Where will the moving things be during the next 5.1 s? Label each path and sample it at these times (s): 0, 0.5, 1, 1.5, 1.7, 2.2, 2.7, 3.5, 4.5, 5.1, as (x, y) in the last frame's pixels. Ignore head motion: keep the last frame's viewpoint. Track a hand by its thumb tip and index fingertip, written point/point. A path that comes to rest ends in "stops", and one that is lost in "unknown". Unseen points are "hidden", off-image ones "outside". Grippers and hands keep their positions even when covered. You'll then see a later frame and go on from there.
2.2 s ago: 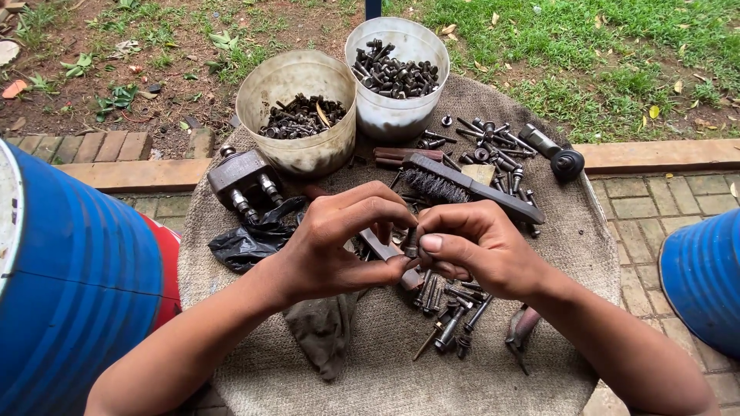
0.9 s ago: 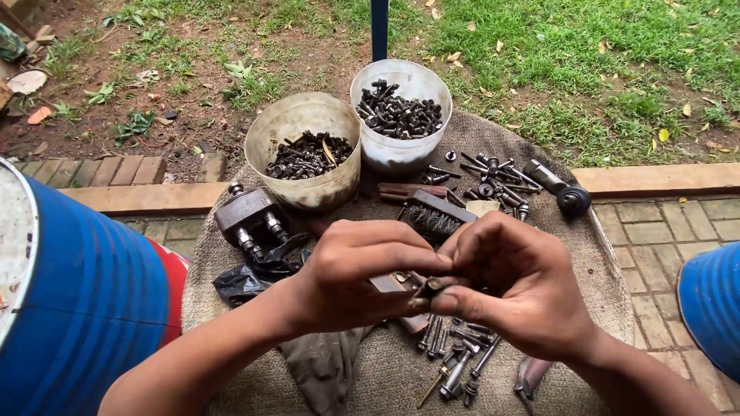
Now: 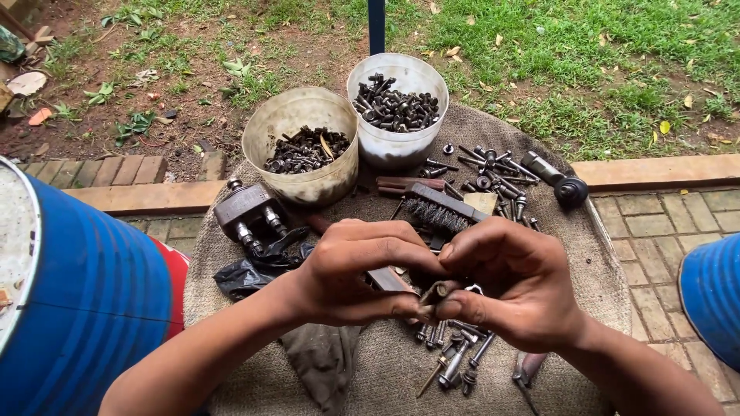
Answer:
small dark metal bolt: (427, 303) (428, 311) (422, 307) (428, 314) (431, 317) hidden hidden (421, 285) (422, 272) (433, 274)
folded brown sandpaper strip: (442, 290) (444, 293) (441, 290) (445, 310) (450, 302) (441, 293) (443, 279) hidden (481, 275) (485, 280)
left hand: (419, 310)/(441, 269) (422, 322)/(441, 276) (423, 315)/(444, 271) (420, 333)/(448, 293) (420, 331)/(443, 287) (432, 312)/(446, 274) (431, 283)/(434, 266) (414, 308)/(425, 259) (421, 284)/(427, 246) (424, 283)/(431, 252)
right hand: (448, 308)/(453, 259) (447, 319)/(450, 261) (439, 314)/(455, 264) (444, 345)/(461, 282) (449, 329)/(457, 273) (417, 316)/(461, 277) (422, 290)/(455, 273) (444, 300)/(429, 284) (485, 273)/(468, 241) (429, 279)/(438, 250)

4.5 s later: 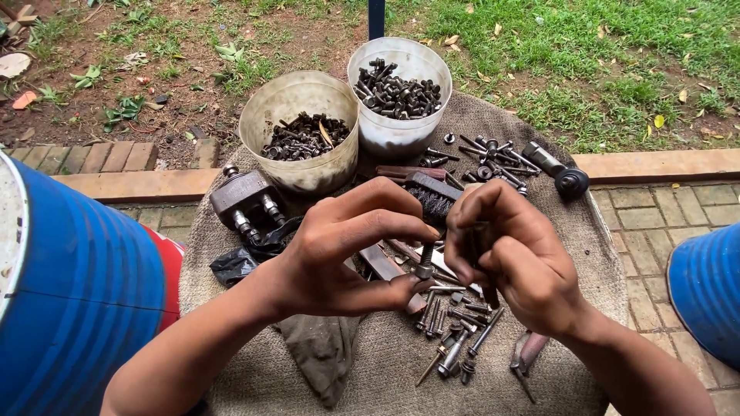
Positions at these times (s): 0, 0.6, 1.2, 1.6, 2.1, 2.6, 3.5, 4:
small dark metal bolt: (425, 260) (437, 263) (447, 265) (437, 250) (426, 249) (427, 248) (433, 256) hidden
folded brown sandpaper strip: (483, 263) (488, 269) (493, 275) (494, 252) (448, 278) (442, 276) (447, 289) (447, 288)
left hand: (425, 272)/(431, 234) (428, 271)/(435, 240) (433, 265)/(412, 285) (434, 276)/(415, 267) (421, 255)/(404, 257) (429, 263)/(394, 261) (428, 268)/(399, 279) (430, 264)/(399, 278)
right hand: (488, 262)/(472, 230) (431, 268)/(441, 238) (442, 279)/(438, 249) (440, 262)/(440, 237) (446, 267)/(442, 228) (448, 259)/(442, 230) (450, 259)/(462, 251) (449, 262)/(460, 253)

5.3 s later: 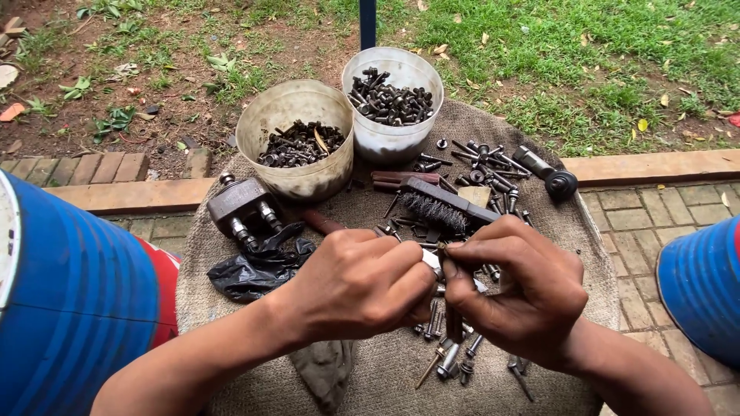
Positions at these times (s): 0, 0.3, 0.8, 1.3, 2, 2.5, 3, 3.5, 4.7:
folded brown sandpaper strip: (452, 295) (447, 294) (448, 289) (444, 304) (445, 311) (457, 319) (454, 319) (466, 303) (452, 259)
left hand: (446, 307)/(406, 280) (436, 278)/(402, 279) (431, 270)/(403, 278) (431, 280)/(408, 277) (425, 269)/(399, 278) (433, 278)/(413, 278) (434, 285)/(414, 285) (446, 307)/(417, 308) (423, 255)/(399, 277)
right hand: (449, 254)/(455, 247) (445, 262)/(453, 254) (448, 252)/(459, 246) (438, 267)/(439, 255) (448, 278)/(462, 267) (451, 264)/(451, 258) (455, 260)/(456, 253) (473, 240)/(488, 231) (460, 252)/(454, 246)

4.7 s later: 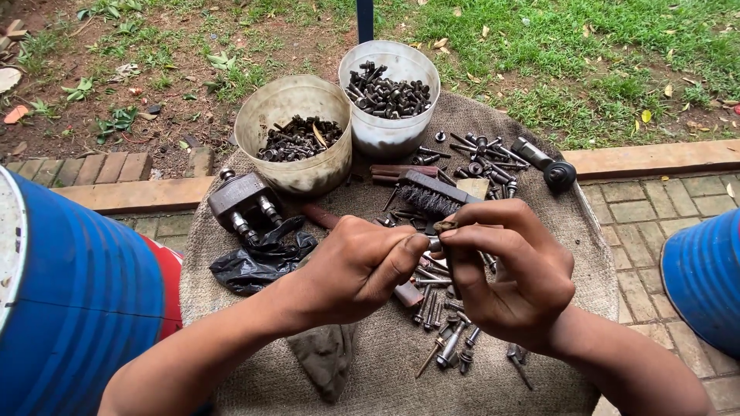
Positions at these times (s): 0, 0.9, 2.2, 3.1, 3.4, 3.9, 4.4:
small dark metal bolt: (430, 244) (424, 227) (422, 248) (411, 236) (410, 242) (424, 223) (412, 236)
folded brown sandpaper strip: (449, 248) (431, 269) (433, 299) (429, 282) hidden hidden hidden
left hand: (420, 245)/(397, 267) (413, 229)/(388, 256) (421, 257)/(394, 260) (410, 245)/(406, 241) (412, 248)/(400, 248) (417, 249)/(429, 198) (418, 245)/(433, 214)
right hand: (457, 241)/(451, 235) (434, 245)/(439, 232) (438, 252)/(438, 235) (432, 255)/(433, 239) (430, 242)/(418, 240) (432, 241)/(426, 232) (439, 249)/(439, 222)

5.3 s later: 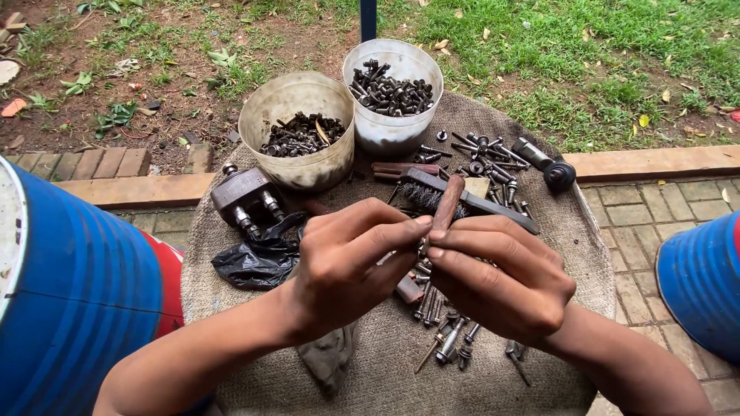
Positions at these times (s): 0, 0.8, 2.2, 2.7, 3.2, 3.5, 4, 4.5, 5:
small dark metal bolt: (423, 244) hidden hidden hidden hidden hidden (418, 225) (430, 241) (419, 223)
folded brown sandpaper strip: (446, 210) (441, 210) (438, 215) (428, 296) (437, 304) (434, 303) (428, 291) (422, 279) (443, 215)
left hand: (424, 237)/(427, 221) (425, 251)/(441, 234) (430, 265)/(437, 242) (432, 250)/(440, 235) (426, 269)/(459, 247) (426, 260)/(455, 243) (427, 225)/(437, 202) (433, 237)/(447, 216) (428, 230)/(428, 197)
right hand: (433, 267)/(430, 252) (433, 277)/(436, 254) (437, 275)/(446, 252) (450, 264)/(457, 242) (455, 254)/(460, 243) (447, 250)/(464, 249) (453, 226)/(444, 215) (430, 250)/(432, 233) (449, 229)/(477, 208)

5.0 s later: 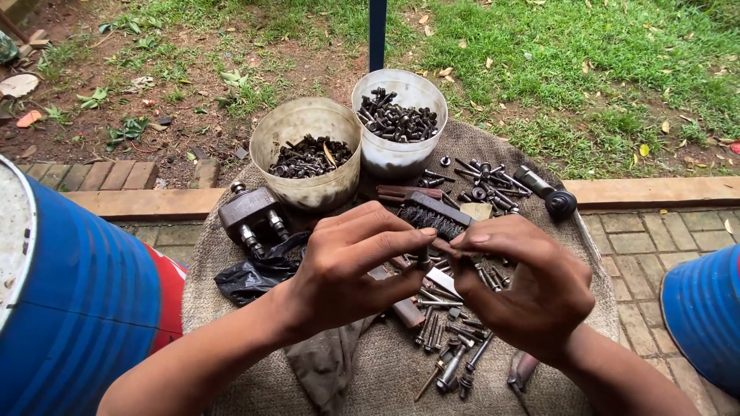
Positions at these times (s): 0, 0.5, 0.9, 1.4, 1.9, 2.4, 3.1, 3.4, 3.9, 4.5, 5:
small dark metal bolt: (423, 254) (433, 274) (432, 280) (434, 285) (428, 281) (425, 267) (433, 286) (422, 274) (427, 275) (424, 269) (420, 258)
folded brown sandpaper strip: (446, 247) (432, 237) (429, 242) (436, 244) (431, 245) (446, 246) (437, 244) (435, 246) (434, 240) (430, 242) hidden
left hand: (431, 261)/(433, 230) (431, 274)/(434, 253) (428, 277)/(437, 253) (435, 281)/(437, 261) (430, 275)/(437, 259) (435, 270)/(434, 251) (430, 278)/(441, 258) (420, 255)/(434, 246) (426, 261)/(440, 247) (422, 253)/(438, 244) (418, 251)/(429, 237)
right hand: (453, 261)/(481, 242) (435, 290)/(439, 275) (431, 304)/(435, 283) (440, 297)/(440, 277) (433, 304)/(435, 288) (452, 294)/(457, 278) (440, 294)/(443, 275) (429, 295)/(432, 279) (440, 286)/(438, 271) (436, 293)/(437, 274) (433, 274)/(431, 266)

